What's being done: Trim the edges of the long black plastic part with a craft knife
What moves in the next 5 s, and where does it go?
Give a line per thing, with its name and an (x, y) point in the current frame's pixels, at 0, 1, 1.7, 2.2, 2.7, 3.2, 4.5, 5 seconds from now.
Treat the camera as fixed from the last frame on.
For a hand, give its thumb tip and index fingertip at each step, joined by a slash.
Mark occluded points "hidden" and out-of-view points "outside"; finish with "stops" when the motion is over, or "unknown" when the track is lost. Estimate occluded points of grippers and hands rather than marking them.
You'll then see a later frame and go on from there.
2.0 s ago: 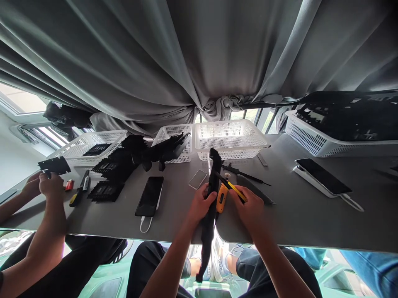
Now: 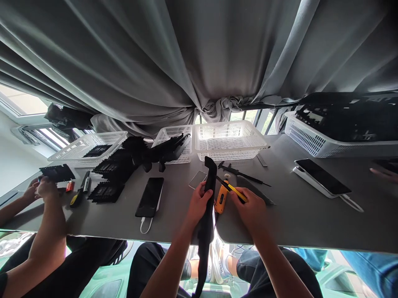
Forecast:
long black plastic part: (206, 223) (205, 224) (212, 225) (216, 225) (216, 224) (212, 224) (206, 233) (204, 233)
yellow and black craft knife: (234, 191) (235, 190) (228, 191) (225, 192) (226, 191) (229, 190) (231, 192) (234, 190)
right hand: (232, 190)/(232, 191) (233, 189)/(233, 189) (227, 192)/(225, 183) (225, 194)/(220, 182) (226, 194)/(221, 182) (229, 192)/(224, 182) (230, 192)/(228, 190) (235, 190)/(232, 185)

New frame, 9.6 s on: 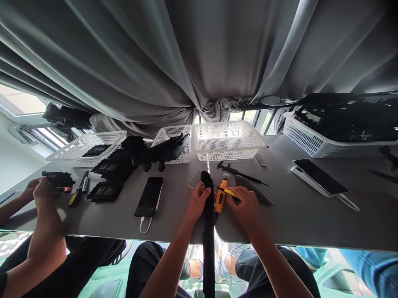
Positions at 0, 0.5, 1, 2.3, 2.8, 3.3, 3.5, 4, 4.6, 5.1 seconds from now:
long black plastic part: (208, 232) (202, 234) stops
left hand: (213, 186)/(208, 189) (216, 190)/(213, 190) (216, 191)/(215, 188) (218, 192)/(215, 192) stops
right hand: (229, 193)/(225, 191) (232, 191)/(228, 187) (235, 191)/(231, 186) (234, 191)/(230, 188) stops

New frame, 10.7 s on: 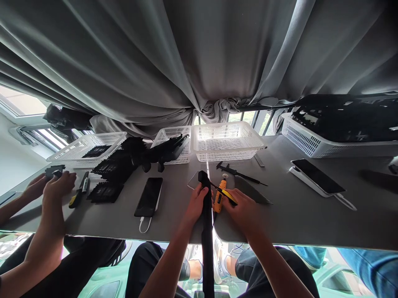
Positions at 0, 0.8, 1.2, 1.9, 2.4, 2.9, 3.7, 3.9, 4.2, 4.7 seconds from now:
yellow and black craft knife: (226, 195) (229, 191) (230, 191) (229, 194) (228, 195) (230, 194) (225, 195) (223, 195) (226, 201) (223, 207)
left hand: (211, 186)/(211, 186) (207, 184)/(209, 190) (208, 185)/(209, 189) (207, 185)/(211, 186) (207, 185)/(209, 188) (206, 185)/(210, 186) (204, 184)/(203, 188) (209, 191)/(201, 187) (207, 195)/(200, 187) (206, 207)/(202, 189)
right hand: (225, 196)/(221, 192) (229, 192)/(226, 188) (229, 191)/(226, 188) (231, 194)/(226, 192) (229, 196)/(223, 193) (230, 195)/(226, 192) (224, 195)/(220, 188) (222, 195)/(219, 187) (227, 208)/(223, 196) (223, 212)/(219, 201)

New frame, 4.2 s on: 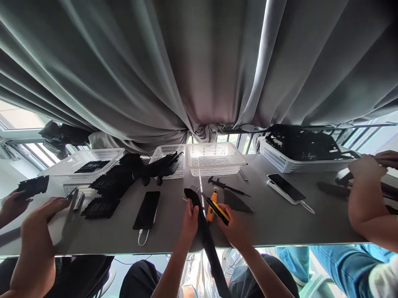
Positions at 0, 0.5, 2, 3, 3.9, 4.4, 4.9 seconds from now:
long black plastic part: (207, 240) (198, 245) (192, 236) (197, 232) (194, 233) (200, 232) (199, 232)
yellow and black craft knife: (218, 211) (216, 216) (220, 219) stops
left hand: (202, 205)/(196, 199) (201, 216)/(197, 201) (197, 209)/(200, 213) (192, 213)/(194, 203) stops
right hand: (220, 217)/(216, 206) (217, 221)/(213, 211) (222, 223)/(219, 215) (219, 226)/(216, 217) (216, 224)/(214, 214) stops

